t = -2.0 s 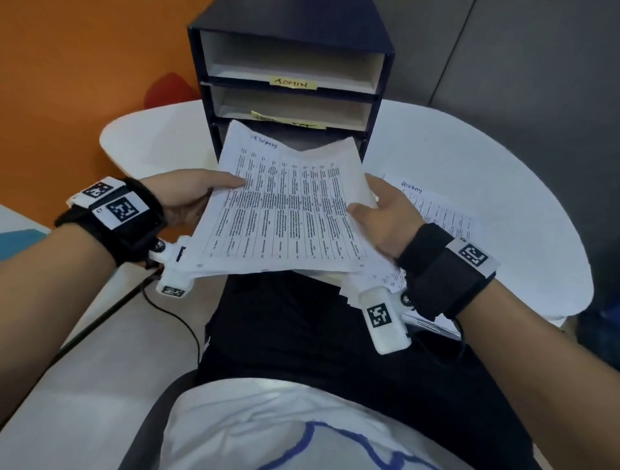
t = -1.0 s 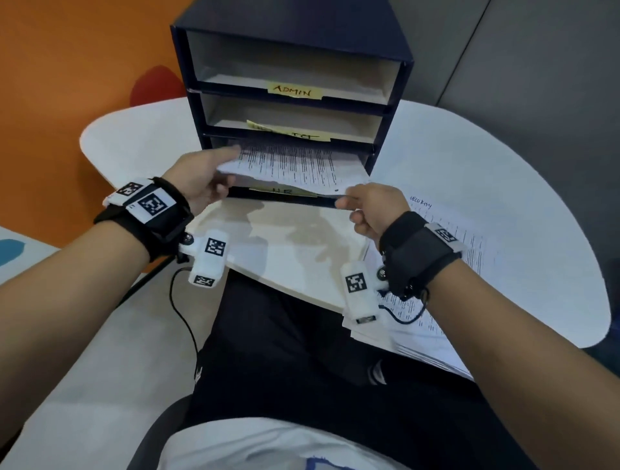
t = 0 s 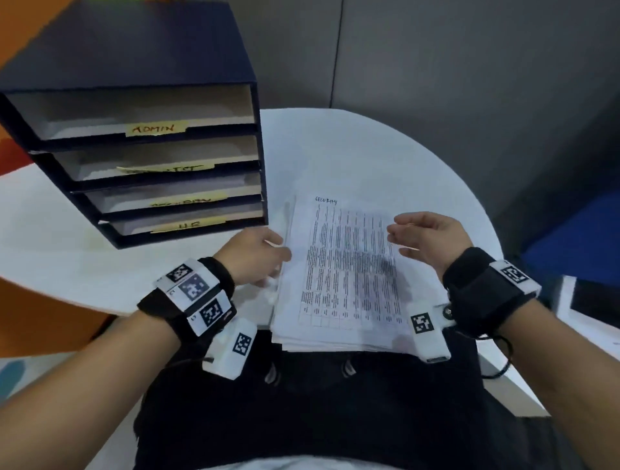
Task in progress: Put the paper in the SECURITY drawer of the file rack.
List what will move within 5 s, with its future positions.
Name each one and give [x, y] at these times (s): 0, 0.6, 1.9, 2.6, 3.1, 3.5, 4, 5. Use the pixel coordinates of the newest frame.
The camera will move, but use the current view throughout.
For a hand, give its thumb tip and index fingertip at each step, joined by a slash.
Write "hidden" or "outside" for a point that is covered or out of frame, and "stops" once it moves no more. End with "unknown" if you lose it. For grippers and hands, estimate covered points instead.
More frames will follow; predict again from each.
printed sheet headed Security: [347, 266] [342, 255] [215, 291] [145, 252] [157, 224] [164, 198] [170, 189] [178, 189]
left hand: [287, 251]/[283, 244] [282, 236]/[271, 241] [177, 270]/[178, 275] [85, 243]/[105, 248] [124, 247]/[125, 239] [110, 219]/[117, 226] [125, 205]/[135, 207] [278, 233]/[274, 218]
right hand: [395, 231]/[394, 222] [387, 265]/[396, 243] [285, 251]/[293, 232] [241, 219]/[222, 217] [239, 231]/[232, 237] [231, 191]/[235, 197] [223, 187]/[223, 189] [359, 226]/[354, 222]

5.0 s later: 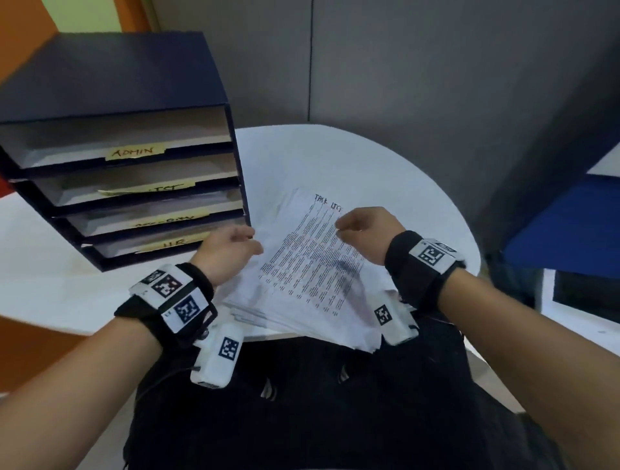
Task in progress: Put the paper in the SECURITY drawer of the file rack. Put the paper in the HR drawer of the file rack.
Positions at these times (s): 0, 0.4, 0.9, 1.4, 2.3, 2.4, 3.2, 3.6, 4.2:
printed sheets headed Task List: [312, 262] [336, 264] [345, 277] [333, 275] [322, 250] [325, 248] [339, 301] [334, 296] [326, 295]
printed sheet headed Admin: hidden hidden hidden hidden hidden hidden [322, 219] [297, 212] [297, 212]
stack of printed papers: [266, 315] [304, 330] [325, 351] [321, 359] [321, 352] [321, 352] hidden hidden hidden
left hand: [261, 244]/[256, 231] [278, 275]/[256, 244] [290, 294]/[285, 287] [277, 294]/[263, 294] [263, 271]/[257, 266] [263, 271]/[259, 265] [280, 273]/[275, 259] [278, 269]/[270, 259] [277, 229]/[285, 203]
right hand: [338, 233]/[334, 229] [363, 272]/[384, 251] [369, 267]/[382, 250] [361, 269]/[370, 244] [351, 267]/[371, 242] [353, 262]/[375, 237] [372, 274]/[375, 243] [329, 246]/[318, 204] [314, 272]/[319, 228]

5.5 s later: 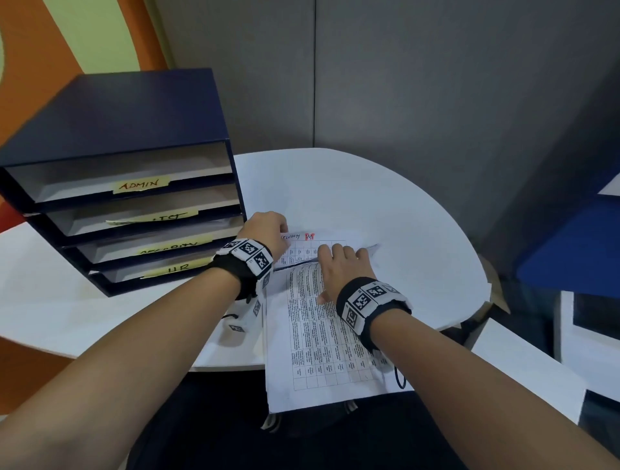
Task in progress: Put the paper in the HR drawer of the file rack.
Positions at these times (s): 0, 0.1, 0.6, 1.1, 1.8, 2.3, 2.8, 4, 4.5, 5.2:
printed sheets headed Task List: [325, 325] [322, 327] [329, 337] [326, 338] [321, 331] [228, 305] stops
Security sheets with red mark: [325, 244] [325, 242] [319, 217] [302, 213] [284, 115] [294, 209] [333, 205] [195, 343] [170, 321] [183, 281]
left hand: [284, 240]/[284, 234] [288, 233]/[287, 232] [282, 172]/[281, 175] [267, 139]/[271, 143] [189, 4]/outside [240, 86]/[237, 87] [275, 134]/[226, 81] [130, 286]/[144, 303] [67, 281]/[73, 308] [140, 270]/[152, 276]
right hand: [318, 297]/[326, 256] [318, 298]/[325, 255] [321, 303]/[321, 251] [322, 305]/[321, 250] [320, 302]/[318, 241] [399, 181]/[369, 189] [377, 229]/[372, 222] [240, 297]/[244, 287] [226, 269]/[222, 273] [240, 238]/[239, 245]

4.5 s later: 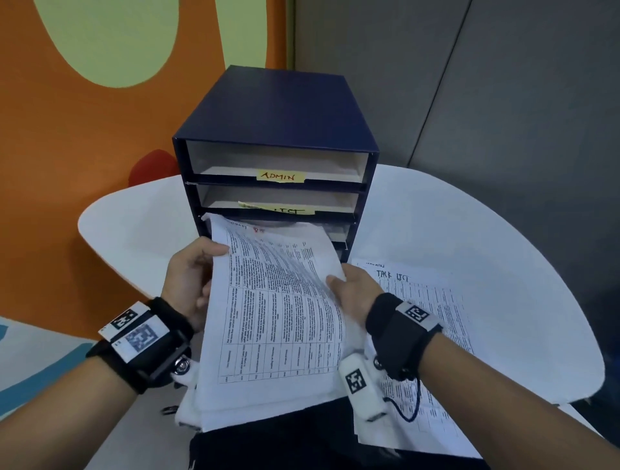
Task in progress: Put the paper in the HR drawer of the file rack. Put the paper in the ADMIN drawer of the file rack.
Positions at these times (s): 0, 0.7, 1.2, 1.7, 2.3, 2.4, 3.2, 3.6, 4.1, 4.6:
printed sheets headed Task List: [441, 325] [441, 325] [441, 325] [441, 325] [441, 325] [441, 325] [496, 379] [484, 373] [493, 376] [494, 376]
Security sheets with red mark: [276, 310] [286, 274] [278, 241] [279, 227] stops
left hand: [228, 254]/[216, 277] [259, 254]/[264, 261] [242, 246]/[235, 259] [235, 219]/[247, 226] [330, 288]/[334, 285] [349, 301]/[348, 290] [360, 279]/[363, 289] [356, 284]/[358, 288] [360, 283]/[384, 236] [371, 267]/[363, 270]
right hand: [330, 273]/[322, 276] [350, 247]/[344, 253] [324, 245]/[336, 254] [311, 245]/[325, 242] [459, 273]/[465, 262] [460, 301]/[466, 287] [442, 345]/[444, 317] [447, 345]/[442, 290] stops

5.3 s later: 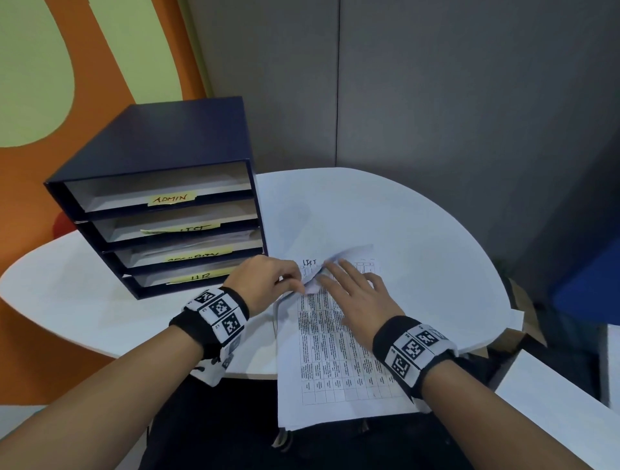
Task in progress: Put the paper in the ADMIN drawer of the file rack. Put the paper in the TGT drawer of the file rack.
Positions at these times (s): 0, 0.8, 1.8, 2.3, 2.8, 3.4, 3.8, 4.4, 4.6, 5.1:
printed sheets headed Task List: [334, 337] [333, 332] [184, 305] [170, 306] [166, 263] [158, 230] [161, 218] [175, 218] stops
left hand: [306, 283]/[296, 285] [328, 299]/[320, 266] [146, 261]/[155, 259] [119, 273]/[144, 276] [131, 295]/[163, 284] [118, 246]/[131, 255] [118, 235]/[124, 235] [122, 233]/[114, 236] [134, 234]/[134, 226] [210, 271]/[199, 237]
right hand: [353, 323]/[323, 277] [343, 270]/[328, 256] [260, 275]/[246, 247] [240, 281]/[226, 265] [246, 235]/[248, 222] [223, 227]/[230, 234] [233, 222]/[224, 229] [233, 241]/[225, 237] [250, 253]/[241, 251] [362, 281]/[356, 277]

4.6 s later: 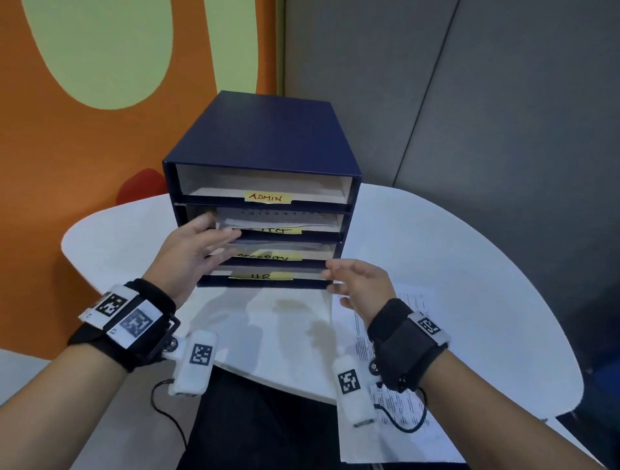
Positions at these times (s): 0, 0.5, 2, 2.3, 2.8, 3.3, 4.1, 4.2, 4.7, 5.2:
printed sheet headed Admin: [397, 388] [397, 388] [405, 365] [397, 358] [399, 356] [407, 347] [375, 328] [376, 331] stops
printed sheet headed Task List: hidden hidden [395, 301] [395, 301] [398, 293] [401, 284] [431, 251] [422, 243] [441, 211] [417, 290]
left hand: [230, 228]/[226, 219] [299, 282]/[287, 243] [378, 317]/[380, 311] [370, 310]/[364, 304] [364, 261]/[375, 296] [391, 231]/[417, 270] [389, 175]/[398, 195] [382, 162]/[392, 182] [390, 133]/[395, 140] [388, 199]/[401, 209]
right hand: [334, 269]/[325, 265] [438, 321]/[431, 315] [420, 367]/[426, 328] [420, 368]/[424, 330] [414, 365]/[423, 331] [412, 359]/[426, 328] [412, 365]/[429, 331] [413, 365]/[429, 332] [422, 352]/[431, 322] [443, 292]/[447, 282]

